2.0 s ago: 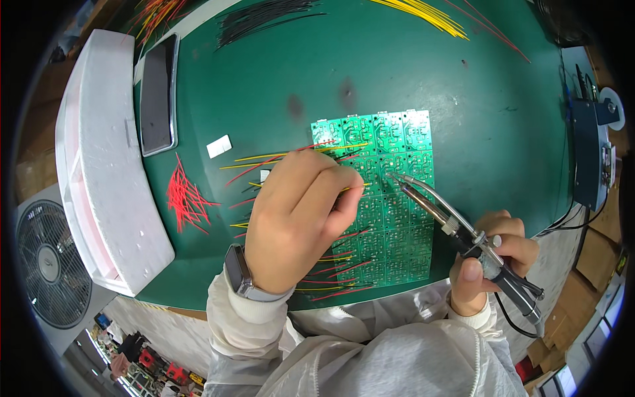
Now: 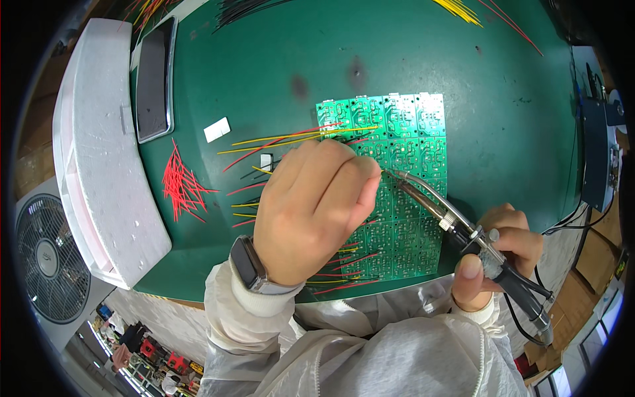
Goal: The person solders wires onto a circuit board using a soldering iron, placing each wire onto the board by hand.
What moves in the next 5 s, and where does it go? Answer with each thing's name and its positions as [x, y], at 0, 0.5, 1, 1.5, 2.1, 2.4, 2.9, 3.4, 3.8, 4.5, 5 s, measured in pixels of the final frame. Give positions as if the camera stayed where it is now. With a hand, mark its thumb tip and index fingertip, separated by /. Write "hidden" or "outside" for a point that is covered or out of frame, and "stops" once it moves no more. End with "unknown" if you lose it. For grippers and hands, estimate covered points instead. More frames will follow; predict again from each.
soldering iron: [464, 238] [464, 238] [477, 238] [500, 218] [518, 209] [537, 199] [536, 196] [537, 195] [535, 195] [513, 196] [501, 205]
green circuit board: [385, 189] [385, 189] [385, 189] [385, 189] [377, 128] [403, 123] stops
yellow wire: [316, 183] [316, 182] [312, 185] [303, 191] [288, 125] hidden hidden hidden hidden [313, 114] [313, 114]
yellow wire: hidden hidden hidden hidden hidden hidden hidden outside [275, 188] [308, 188] [301, 152]
left hand: [355, 177]/[366, 168] [354, 176]/[365, 171] [355, 179]/[365, 173] [389, 282]/[401, 257] [389, 237]/[412, 201] [402, 45]/[425, 31] [431, 1]/outside outside [340, 141]/[342, 103] [368, 150]/[367, 139] [368, 140]/[365, 132]
right hand: [450, 259]/[498, 237] [450, 260]/[499, 238] [465, 263]/[509, 241] [489, 242]/[527, 224] [501, 228]/[539, 224] [528, 226]/[550, 215] [531, 225]/[552, 210] [533, 223]/[554, 208] [523, 221]/[552, 213] [498, 222]/[537, 209] [486, 227]/[530, 211]

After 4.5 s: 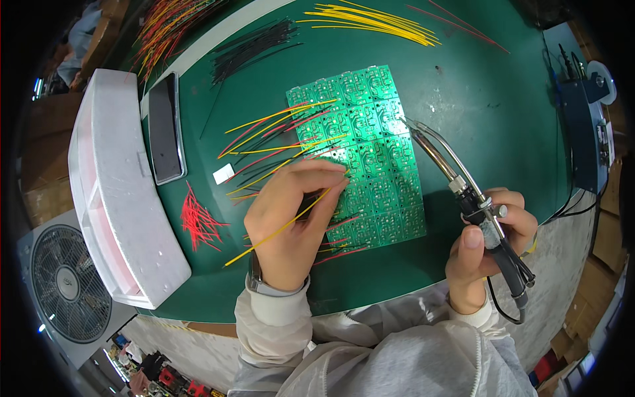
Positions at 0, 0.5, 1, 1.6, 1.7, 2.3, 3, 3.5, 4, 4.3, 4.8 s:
soldering iron: [472, 203] [461, 213] [456, 221] [440, 222] stops
yellow wire: [290, 222] [281, 193] [314, 229] [302, 222] [298, 222] [298, 221] [311, 227] stops
left hand: [337, 184]/[332, 177] [336, 175]/[330, 171] [341, 182]/[342, 179] [341, 181]/[340, 178] [340, 180]/[339, 177] [338, 179]/[336, 176] [343, 177]/[338, 175] [347, 176]/[341, 174] [348, 175]/[344, 172] stops
right hand: [459, 230]/[500, 210] [449, 235]/[492, 214] [446, 243]/[493, 221] [430, 240]/[477, 219] [429, 240]/[474, 220] [428, 240]/[471, 220] [427, 242]/[468, 217] [425, 240]/[470, 218] [429, 240]/[475, 217] stops

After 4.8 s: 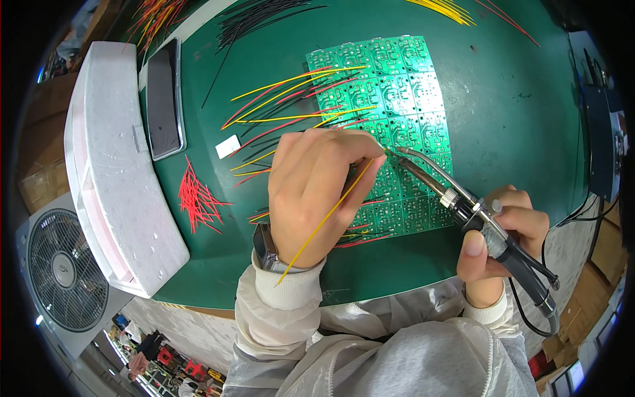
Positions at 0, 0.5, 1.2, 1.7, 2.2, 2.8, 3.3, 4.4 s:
soldering iron: [467, 215] [467, 215] [503, 203] [510, 188] [533, 184] [547, 172] [521, 193] [479, 241]
yellow wire: [326, 216] [325, 215] [307, 163] [307, 172] hidden hidden hidden [317, 164]
yellow wire: hidden hidden hidden hidden hidden hidden [359, 127] [328, 196]
left hand: [372, 158]/[371, 154] [371, 157]/[368, 154] [285, 155]/[246, 129] [394, 227]/[386, 167] [392, 204]/[383, 142] [421, 3]/outside [380, 124]/[390, 114] [363, 185]/[369, 180]
right hand: [458, 236]/[503, 214] [456, 237]/[503, 216] [506, 230]/[534, 208] [507, 209]/[534, 195] [525, 207]/[554, 200] [542, 194]/[560, 190] [515, 218]/[543, 202] [468, 262]/[510, 240]

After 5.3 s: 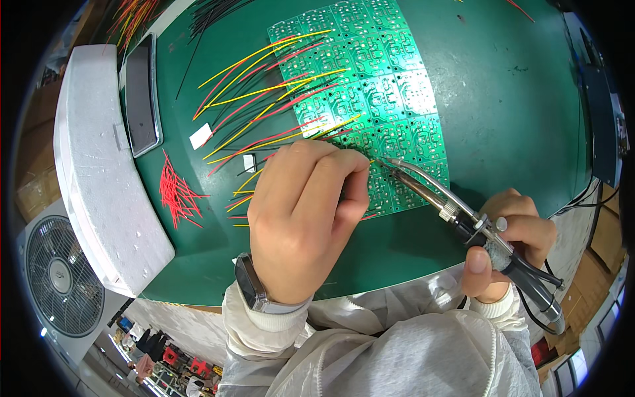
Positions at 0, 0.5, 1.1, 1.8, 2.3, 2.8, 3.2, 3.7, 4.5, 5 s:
soldering iron: [472, 230] [468, 234] [462, 237] [463, 239] [472, 240] [512, 197] [526, 176] [544, 157] stops
green circuit board: [365, 105] [365, 105] [365, 105] [365, 105] [365, 105] [365, 103] [356, 85] stops
yellow wire: [272, 103] [272, 103] [272, 103] [272, 103] [272, 103] [267, 113] [251, 89] hidden hidden hidden
yellow wire: [294, 148] [294, 148] [294, 148] [294, 148] [294, 148] [287, 156] [272, 134] hidden hidden hidden
left hand: [345, 172]/[347, 164] [347, 170]/[352, 165] [344, 173]/[353, 166] [347, 172]/[354, 166] [345, 172]/[353, 168] [374, 203]/[359, 165] [379, 198]/[348, 128] outside outside outside
right hand: [457, 253]/[502, 226] [456, 254]/[501, 230] [452, 257]/[496, 237] [448, 262]/[496, 242] [452, 267]/[503, 245] [505, 225]/[540, 203] [520, 197]/[549, 186] [534, 169]/[561, 169] stops

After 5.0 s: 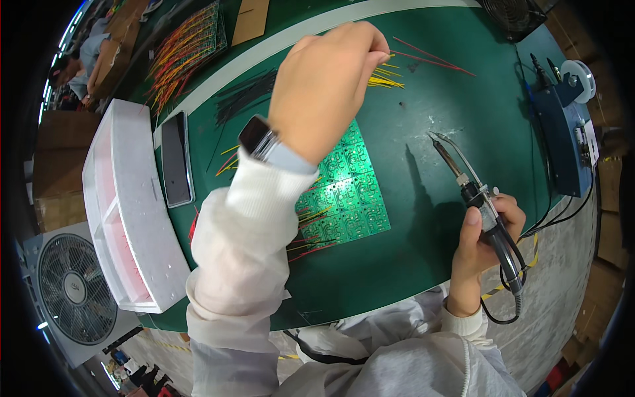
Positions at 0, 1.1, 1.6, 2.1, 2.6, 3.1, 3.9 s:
soldering iron: [473, 196] [428, 274] [417, 271] [412, 270] [410, 270] [407, 272] [424, 265]
yellow wire: [345, 64] [303, 240] stops
left hand: [379, 60]/[372, 58] [327, 240]/[330, 233] stops
right hand: [467, 209]/[494, 201] [413, 293]/[451, 271] [406, 291]/[444, 265] [402, 289]/[440, 265] [399, 290]/[437, 265] [395, 292]/[434, 270] [413, 287]/[455, 264]

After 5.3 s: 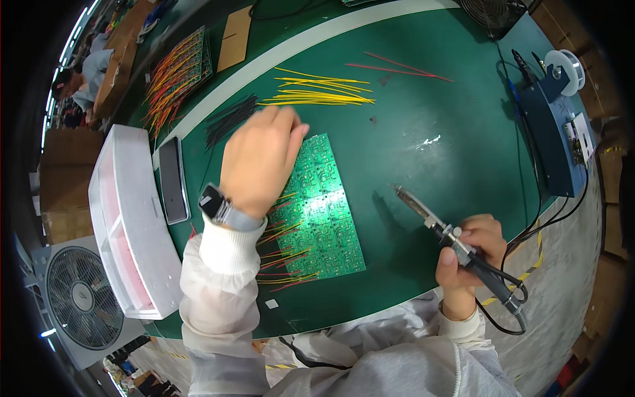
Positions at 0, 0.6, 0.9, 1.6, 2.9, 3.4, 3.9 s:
soldering iron: [446, 236] [441, 247] [440, 243] [448, 226] [372, 220] [364, 223] [362, 222]
pair of long red wires: [403, 67] [403, 67] [403, 69] [241, 159] [258, 212] stops
left hand: [300, 124]/[290, 122] [417, 72]/[412, 68] [411, 69]/[411, 62] [256, 149]/[255, 144] [293, 201]/[288, 194] stops
right hand: [441, 248]/[469, 237] [434, 257]/[461, 243] [432, 254]/[459, 240] [443, 241]/[474, 227] [370, 235]/[412, 212] [359, 237]/[404, 215] [356, 236]/[397, 215]

